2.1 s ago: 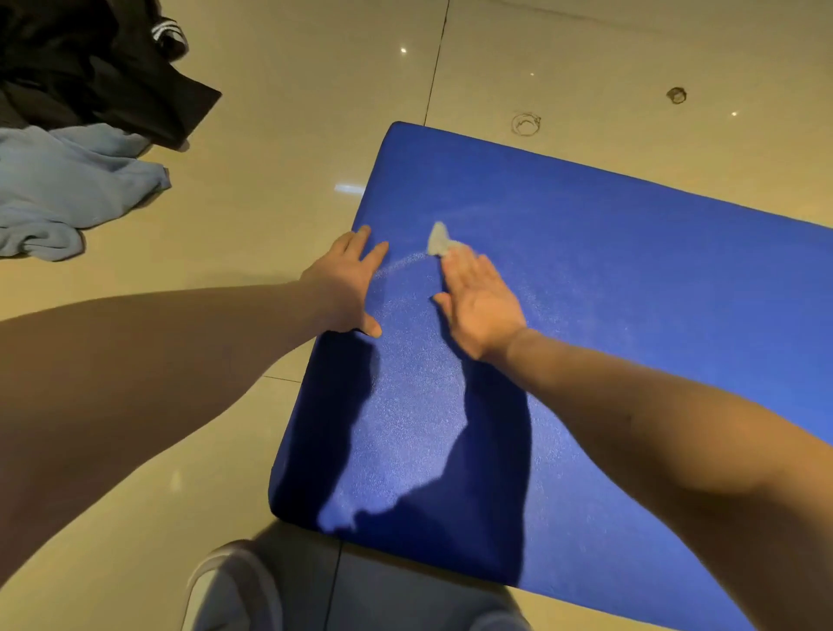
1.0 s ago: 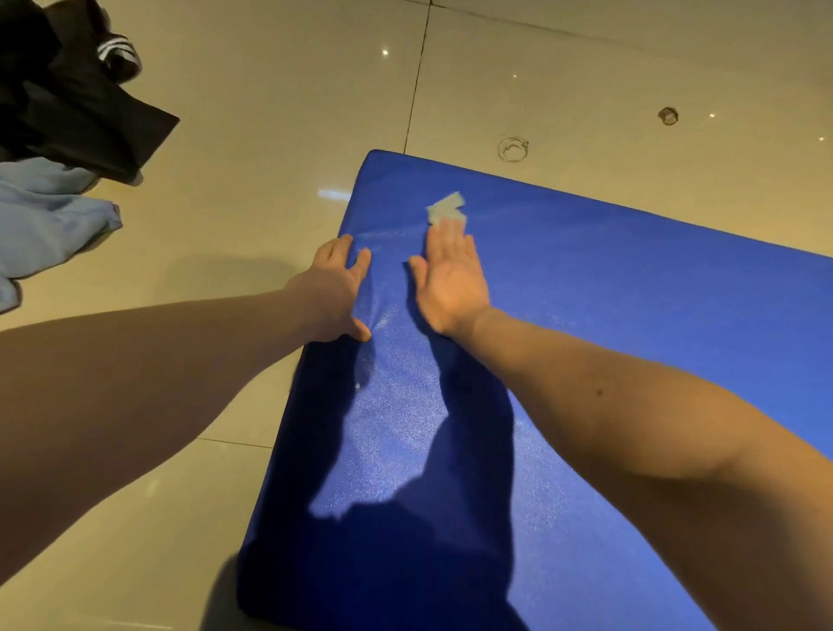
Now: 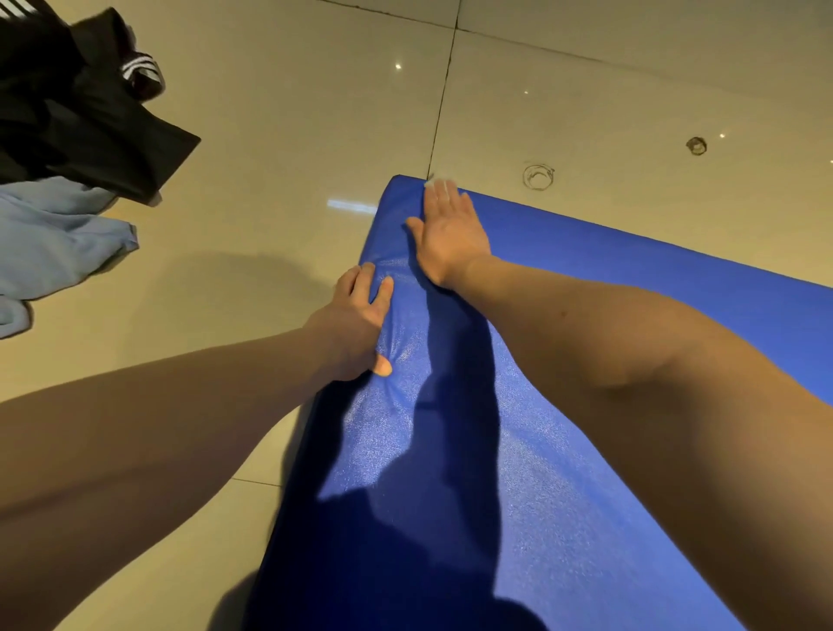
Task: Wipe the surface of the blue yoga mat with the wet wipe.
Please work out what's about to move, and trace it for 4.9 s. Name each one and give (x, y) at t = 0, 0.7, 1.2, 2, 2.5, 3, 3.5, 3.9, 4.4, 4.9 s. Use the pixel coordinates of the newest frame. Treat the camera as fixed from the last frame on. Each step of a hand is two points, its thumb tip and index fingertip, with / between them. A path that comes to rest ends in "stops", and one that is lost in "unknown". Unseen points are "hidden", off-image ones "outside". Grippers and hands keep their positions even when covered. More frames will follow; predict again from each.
white wet wipe: (439, 185) (419, 196) (461, 193) (383, 197) (388, 219) (425, 206) (367, 257) (368, 316) (469, 280) (415, 315)
left hand: (393, 368)/(383, 273) (395, 364)/(383, 270) (393, 360)/(385, 267) (395, 358)/(383, 267) (388, 360)/(346, 303) (366, 358)/(339, 322) (345, 375)/(328, 349) (339, 385)/(325, 361) (336, 381)/(324, 362) (338, 379)/(321, 356)
right hand: (421, 221)/(442, 191) (404, 248)/(421, 211) (421, 226)/(447, 201) (389, 244)/(390, 205) (378, 275)/(388, 239) (395, 261)/(412, 218) (377, 312)/(375, 261) (366, 382)/(367, 331) (434, 327)/(456, 294) (421, 371)/(420, 314)

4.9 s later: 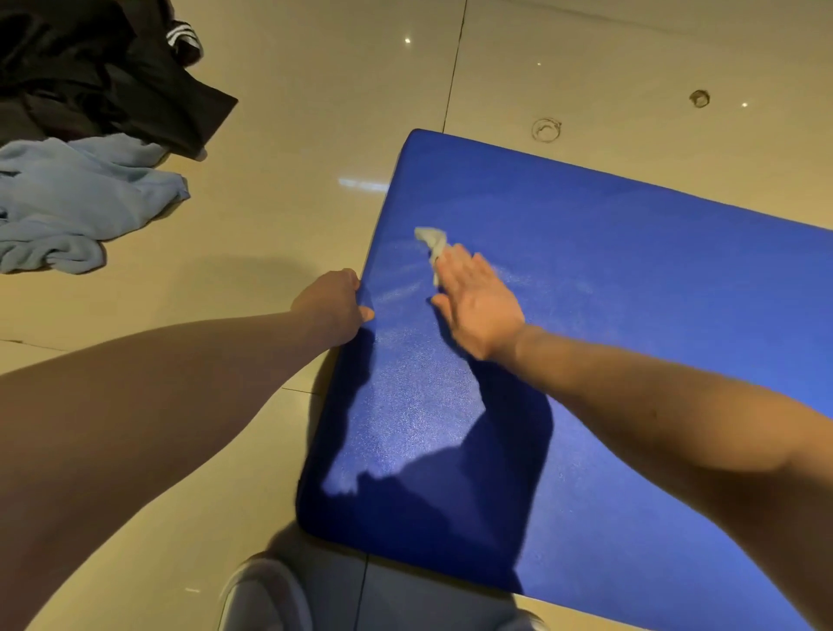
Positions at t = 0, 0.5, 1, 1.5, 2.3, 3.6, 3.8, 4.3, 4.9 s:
white wet wipe: (435, 247) (384, 268) (438, 318) (426, 354) (414, 369) (372, 292) (380, 298) (443, 304) (429, 350)
left hand: (367, 307)/(352, 289) (359, 314)/(348, 309) (376, 332)/(355, 306) (413, 369)/(405, 360) (385, 367)/(389, 366) (346, 368)/(332, 359) (344, 368)/(329, 364) (345, 368)/(331, 363) (339, 380)/(329, 369)
right hand: (440, 297)/(439, 247) (375, 314)/(380, 279) (444, 326)/(446, 291) (444, 357)/(429, 325) (418, 372)/(424, 364) (361, 337)/(374, 291) (372, 345)/(380, 296) (421, 350)/(434, 306) (439, 404)/(427, 354)

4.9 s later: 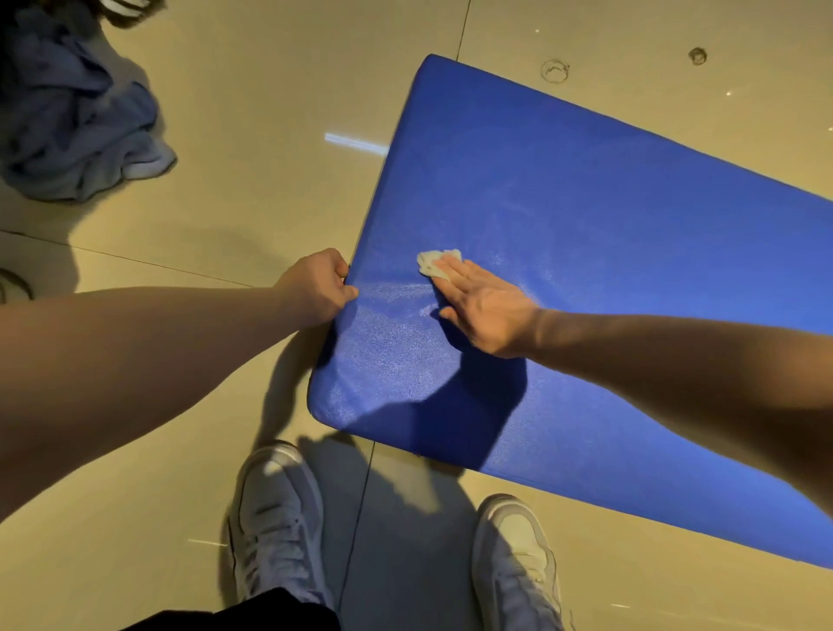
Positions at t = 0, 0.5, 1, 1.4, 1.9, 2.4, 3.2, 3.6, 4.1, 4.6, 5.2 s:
white wet wipe: (439, 263) (373, 251) (445, 306) (360, 278) (429, 342) (352, 322) (344, 368) (352, 361) (326, 449) (384, 457) (757, 390)
left hand: (351, 290)/(341, 279) (343, 305)/(332, 299) (338, 314)/(324, 316) (334, 327)/(320, 328) (329, 346)/(314, 345) (323, 373)/(307, 367) (319, 376)/(305, 378) (318, 376)/(306, 376) (309, 375)/(305, 373) (314, 373)/(315, 365) (766, 406)/(750, 362)
right hand: (446, 312)/(436, 268) (361, 296)/(363, 257) (453, 354)/(438, 308) (352, 329)/(346, 291) (443, 390)/(422, 349) (349, 378)/(335, 338) (352, 423)/(338, 379) (371, 383)/(348, 343) (354, 469)/(325, 445) (412, 473)/(376, 440) (801, 382)/(786, 338)

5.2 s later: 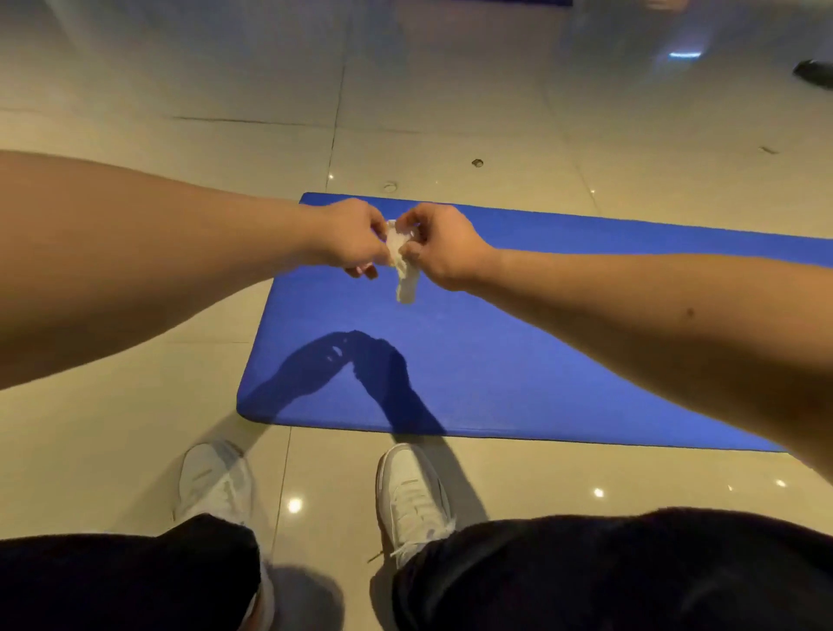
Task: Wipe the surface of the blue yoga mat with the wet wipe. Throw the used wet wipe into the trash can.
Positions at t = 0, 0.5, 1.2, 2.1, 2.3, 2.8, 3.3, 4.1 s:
white wet wipe: (402, 256) (586, 248) (663, 305) outside hidden hidden hidden hidden
left hand: (397, 256)/(391, 244) (587, 224)/(566, 219) (657, 288)/(654, 290) outside unknown
right hand: (414, 247)/(405, 233) (587, 226)/(589, 237) (666, 310)/(657, 301) outside unknown

